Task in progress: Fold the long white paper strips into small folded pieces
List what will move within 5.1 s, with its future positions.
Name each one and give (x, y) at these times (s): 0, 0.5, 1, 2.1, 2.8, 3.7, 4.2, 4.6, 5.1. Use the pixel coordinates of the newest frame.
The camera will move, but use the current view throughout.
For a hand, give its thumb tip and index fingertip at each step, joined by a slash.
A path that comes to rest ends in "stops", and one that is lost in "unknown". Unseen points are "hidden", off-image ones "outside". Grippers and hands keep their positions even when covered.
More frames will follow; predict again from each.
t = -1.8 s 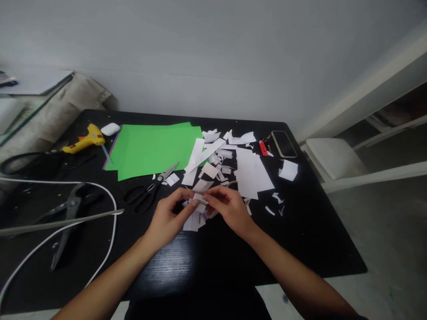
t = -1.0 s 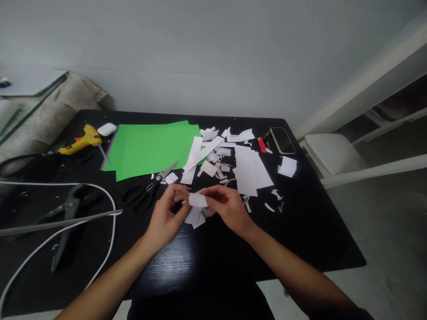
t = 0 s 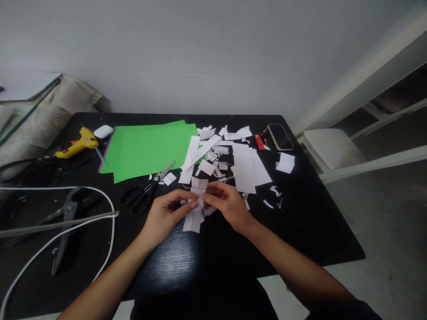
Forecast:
left hand: (197, 203)/(196, 200) (193, 199)/(189, 200) (175, 184)/(166, 182) (194, 204)/(193, 196) (193, 202)/(193, 199) (185, 194)/(182, 192) (189, 199)/(184, 189) (194, 201)/(189, 183) (191, 199)/(194, 199)
right hand: (199, 196)/(201, 189) (201, 193)/(203, 197) (203, 192)/(207, 190) (199, 203)/(201, 195) (202, 201)/(198, 198) (192, 216)/(201, 183) (195, 214)/(205, 178) (199, 202)/(200, 202) (203, 199)/(200, 199)

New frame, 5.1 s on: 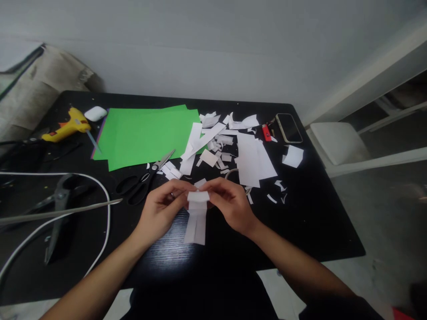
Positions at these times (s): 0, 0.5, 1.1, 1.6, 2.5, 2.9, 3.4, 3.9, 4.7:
creased white paper strip: (197, 203) (195, 206) (187, 207) (196, 214) (192, 203) (197, 192) (197, 188) (197, 188) (192, 199)
left hand: (191, 192)/(195, 192) (194, 195)/(194, 190) (186, 190)/(185, 197) (195, 201)/(193, 207) (191, 193)/(193, 191) (189, 191)/(184, 179) (193, 197)/(193, 189) (193, 196)/(194, 193) (193, 195)/(190, 189)
right hand: (205, 192)/(201, 192) (196, 197)/(199, 194) (203, 196)/(207, 198) (198, 205)/(200, 206) (202, 188)/(199, 193) (199, 195)/(203, 194) (200, 196)/(201, 190) (203, 194)/(200, 191) (202, 192)/(207, 191)

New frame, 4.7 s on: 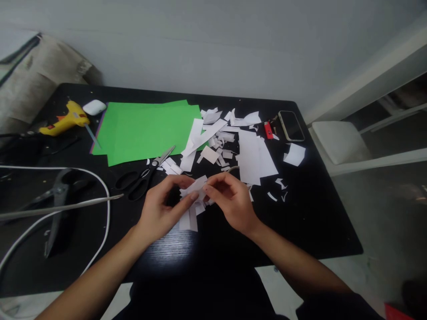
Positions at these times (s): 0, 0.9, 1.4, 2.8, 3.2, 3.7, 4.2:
left hand: (194, 192)/(191, 186) (196, 193)/(196, 189) (197, 194)/(196, 189) (196, 192)/(195, 188) (195, 191)/(193, 186) (192, 189)/(193, 185) (189, 184)/(189, 180)
right hand: (202, 189)/(207, 188) (203, 186)/(204, 186) (201, 189)/(203, 183) (207, 183)/(206, 187) (207, 181)/(206, 187) (204, 184)/(205, 187) (204, 184)/(206, 188)

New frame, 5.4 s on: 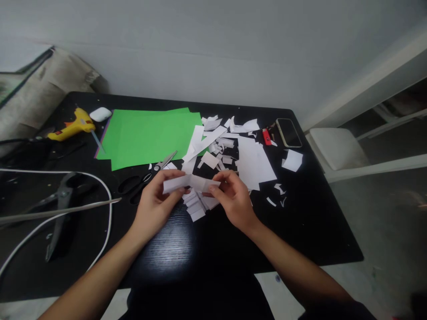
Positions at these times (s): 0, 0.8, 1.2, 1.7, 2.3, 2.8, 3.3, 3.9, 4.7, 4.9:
creased white paper strip: (191, 181) (198, 201) (197, 199) (199, 201) (197, 198) (208, 194) (200, 202) (198, 188) stops
left hand: (187, 187)/(184, 177) (190, 193)/(194, 195) (191, 197)/(197, 201) (195, 202)/(196, 204) (193, 197)/(192, 200) (178, 188)/(177, 192) (191, 199)/(195, 195) (191, 196)/(192, 192) (192, 198)/(197, 195) (191, 196)/(196, 195)
right hand: (208, 186)/(214, 181) (208, 194)/(206, 191) (203, 197)/(202, 198) (202, 202)/(203, 204) (201, 199)/(203, 201) (211, 189)/(212, 193) (203, 193)/(201, 194) (204, 195)/(207, 193) (205, 196)/(200, 195) (206, 195)/(201, 197)

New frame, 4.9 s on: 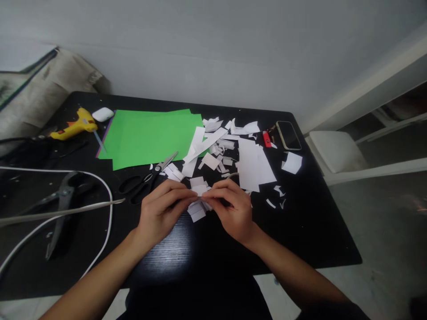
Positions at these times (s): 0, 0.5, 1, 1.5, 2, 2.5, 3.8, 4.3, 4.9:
creased white paper strip: (199, 191) (199, 194) (197, 194) (198, 183) (200, 185) (197, 198) (202, 205) (199, 202) (200, 201)
left hand: (192, 197)/(196, 196) (192, 201)/(196, 200) (191, 200)/(195, 201) (188, 191)/(190, 195) (197, 196)/(191, 188) (198, 202)/(197, 199) (199, 199)/(198, 190) stops
right hand: (207, 196)/(202, 197) (205, 203)/(204, 205) (204, 201)/(201, 202) (208, 198)/(204, 199) (205, 201)/(208, 193) (210, 188)/(211, 183) (201, 196)/(205, 186) stops

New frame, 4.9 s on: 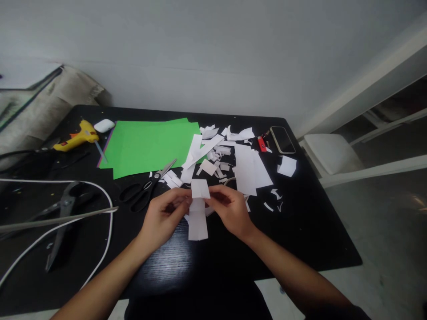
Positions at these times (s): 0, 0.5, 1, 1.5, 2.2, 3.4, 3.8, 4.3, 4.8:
creased white paper strip: (198, 206) (202, 192) (203, 194) (205, 198) (200, 205) (196, 208) (193, 219) (194, 214) (195, 213)
left hand: (191, 200)/(195, 197) (195, 206)/(195, 197) (191, 204)/(198, 206) (194, 207)/(197, 203) (186, 203)/(193, 208) (194, 201)/(194, 200) (197, 205)/(196, 208) (194, 200)/(193, 205) (188, 198)/(191, 196)
right hand: (202, 197)/(202, 193) (204, 195)/(208, 188) (202, 197)/(203, 191) (203, 196)/(204, 192) (203, 196)/(206, 187) (198, 202)/(199, 197) (197, 207)/(200, 208) (198, 204)/(200, 205) (199, 201)/(202, 203)

